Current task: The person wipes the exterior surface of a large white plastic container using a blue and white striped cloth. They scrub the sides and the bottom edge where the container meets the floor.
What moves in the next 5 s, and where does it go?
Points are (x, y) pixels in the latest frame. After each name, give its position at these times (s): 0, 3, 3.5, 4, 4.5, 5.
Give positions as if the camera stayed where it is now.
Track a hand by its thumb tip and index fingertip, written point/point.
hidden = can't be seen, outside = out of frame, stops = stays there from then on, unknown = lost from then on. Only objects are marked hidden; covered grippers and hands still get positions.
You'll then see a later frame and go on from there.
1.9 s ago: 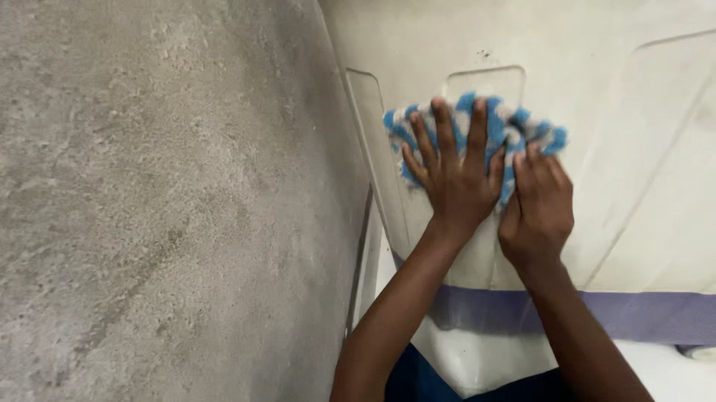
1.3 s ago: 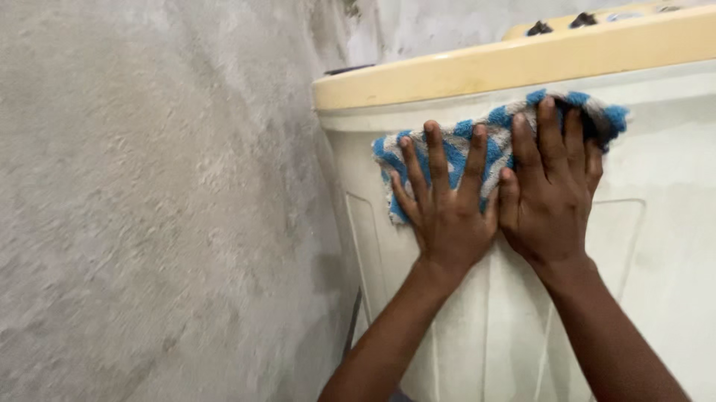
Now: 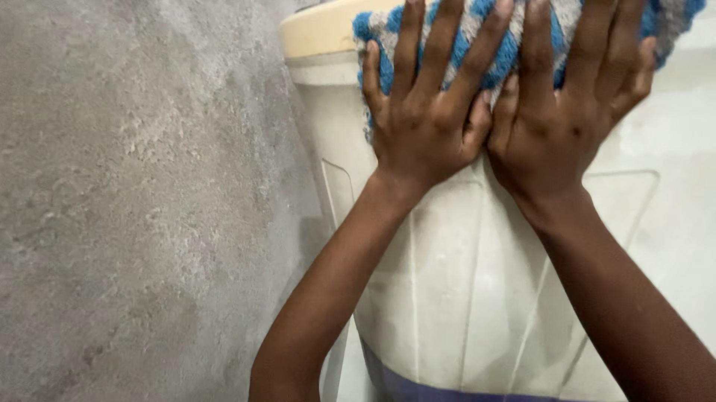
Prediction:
blue and white striped cloth: (512, 39) (416, 105) (531, 145) (549, 151) (502, 139) (582, 174)
left hand: (482, 79)/(498, 19) (546, 95)/(522, 117) (561, 148)/(565, 114) (562, 173)/(565, 132) (528, 162)/(527, 121) (566, 196)/(589, 158)
right hand: (517, 73)/(537, 3) (574, 128)/(561, 118) (579, 157)/(567, 128) (563, 162)/(576, 123) (541, 154)/(551, 110) (578, 187)/(602, 147)

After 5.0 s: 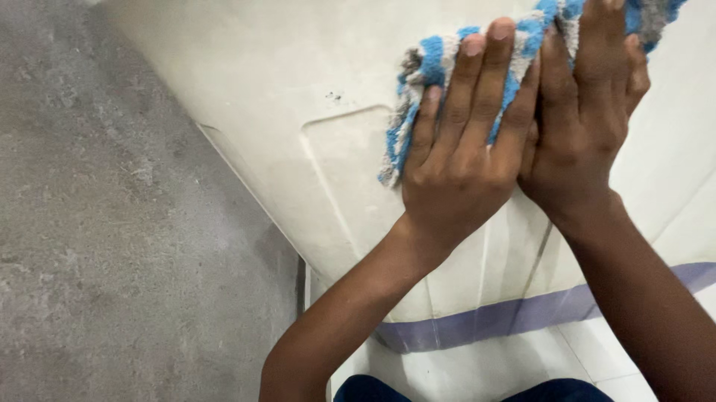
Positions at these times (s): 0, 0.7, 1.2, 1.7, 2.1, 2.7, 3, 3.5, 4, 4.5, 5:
blue and white striped cloth: (524, 67) (498, 99) (469, 100) (512, 118) (470, 123) (469, 132) (494, 133) (478, 138) (515, 156) (473, 171) (521, 164)
left hand: (507, 103)/(529, 41) (488, 130)/(505, 92) (472, 128)/(489, 87) (504, 146)/(516, 110) (471, 156)/(473, 104) (456, 169)/(466, 122) (483, 168)/(502, 126) (466, 180)/(474, 134) (497, 187)/(511, 151) (458, 201)/(468, 163) (513, 193)/(519, 157)
right hand: (522, 87)/(545, 22) (507, 104)/(510, 76) (499, 95)/(497, 58) (499, 124)/(526, 77) (482, 140)/(489, 93) (478, 147)/(484, 108) (492, 150)/(511, 114) (480, 161)/(494, 116) (497, 169)/(523, 136) (480, 182)/(494, 144) (510, 171)/(541, 139)

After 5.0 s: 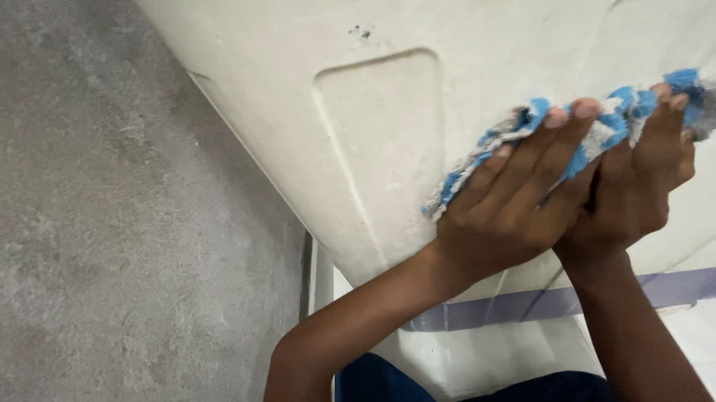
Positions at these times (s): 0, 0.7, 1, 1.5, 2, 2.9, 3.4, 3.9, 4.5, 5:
blue and white striped cloth: (582, 143) (551, 161) (588, 132) (527, 161) (534, 134) (517, 176) (452, 124) (602, 82) (494, 104) (489, 175)
left hand: (570, 179)/(583, 134) (531, 199)/(551, 151) (574, 173)/(601, 116) (503, 196)/(526, 150) (507, 181)/(529, 132) (492, 217)/(507, 175) (430, 177)/(422, 120) (572, 134)/(618, 62) (487, 152)/(487, 103) (464, 215)/(477, 174)
right hand: (564, 151)/(612, 113) (531, 171)/(556, 135) (572, 137)/(609, 93) (520, 173)/(539, 138) (524, 159)/(549, 118) (511, 192)/(518, 152) (450, 159)/(442, 116) (613, 96)/(665, 17) (515, 145)/(531, 76) (492, 200)/(498, 159)

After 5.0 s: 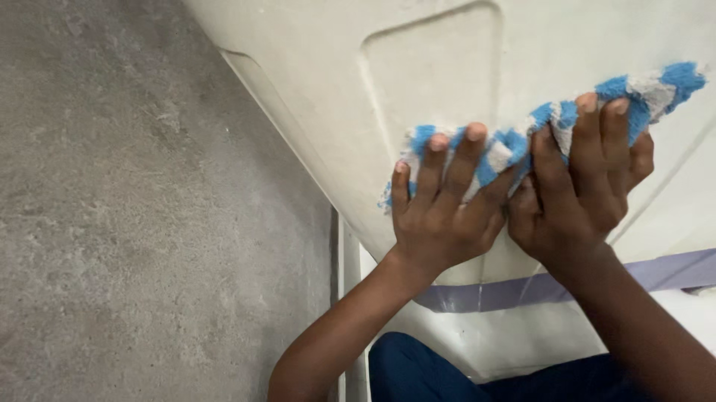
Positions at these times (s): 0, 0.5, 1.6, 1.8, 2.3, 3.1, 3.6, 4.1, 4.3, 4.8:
blue and white striped cloth: (528, 147) (526, 202) (592, 213) (587, 217) (486, 216) (567, 230) (600, 215) (585, 223) (547, 207) (515, 255)
left hand: (501, 190)/(517, 146) (509, 231)/(514, 196) (579, 235)/(595, 198) (569, 241)/(583, 208) (463, 237)/(476, 211) (549, 250)/(562, 223) (578, 242)/(600, 212) (558, 243)/(575, 216) (504, 235)/(521, 212) (501, 270)/(510, 247)
right hand: (531, 174)/(537, 130) (521, 211)/(519, 188) (583, 219)/(608, 188) (585, 225)/(602, 196) (496, 231)/(488, 211) (555, 238)/(568, 216) (579, 223)/(619, 196) (584, 236)/(588, 210) (555, 229)/(550, 200) (520, 271)/(517, 255)

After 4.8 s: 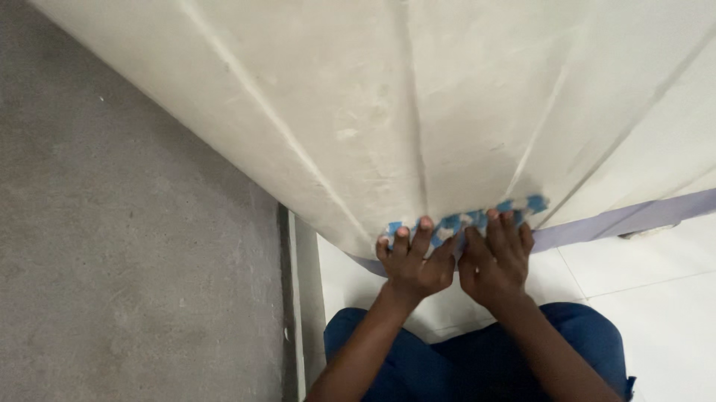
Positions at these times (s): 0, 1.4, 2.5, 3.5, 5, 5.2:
blue and white striped cloth: (464, 226) (508, 220) (451, 260) (446, 266) (491, 255) (454, 260)
left hand: (449, 243)/(458, 219) (491, 253)/(489, 227) (444, 279)/(435, 260) (449, 289)/(432, 268) (482, 291)/(475, 263) (450, 282)/(423, 263)
right hand: (470, 240)/(467, 224) (496, 227)/(520, 207) (460, 270)/(464, 256) (453, 286)/(469, 259) (487, 261)/(518, 239) (453, 271)/(487, 240)

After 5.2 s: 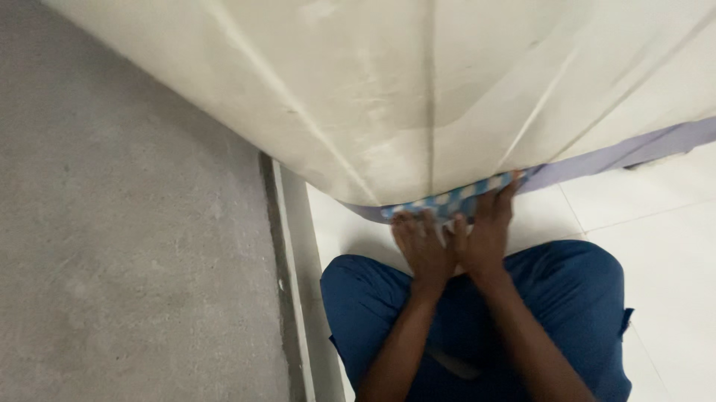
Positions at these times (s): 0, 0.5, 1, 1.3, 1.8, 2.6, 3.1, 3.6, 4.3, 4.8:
blue and white striped cloth: (454, 202) (427, 216) (459, 211) (406, 216) (397, 220) (420, 211) (442, 216) (433, 214) (471, 210) (457, 206)
left hand: (449, 225)/(421, 207) (427, 234)/(399, 217) (455, 241)/(428, 219) (404, 228)/(370, 215) (404, 226)/(368, 218) (423, 231)/(385, 220) (457, 251)/(420, 222) (449, 232)/(416, 217) (475, 243)/(454, 218) (452, 234)/(429, 213)
right hand: (454, 214)/(492, 179) (437, 228)/(467, 198) (470, 222)/(494, 199) (425, 218)/(441, 206) (428, 219)/(432, 219) (455, 205)/(461, 206) (480, 207)/(484, 205) (458, 208)/(464, 203) (505, 205)/(505, 198) (502, 196)/(504, 194)

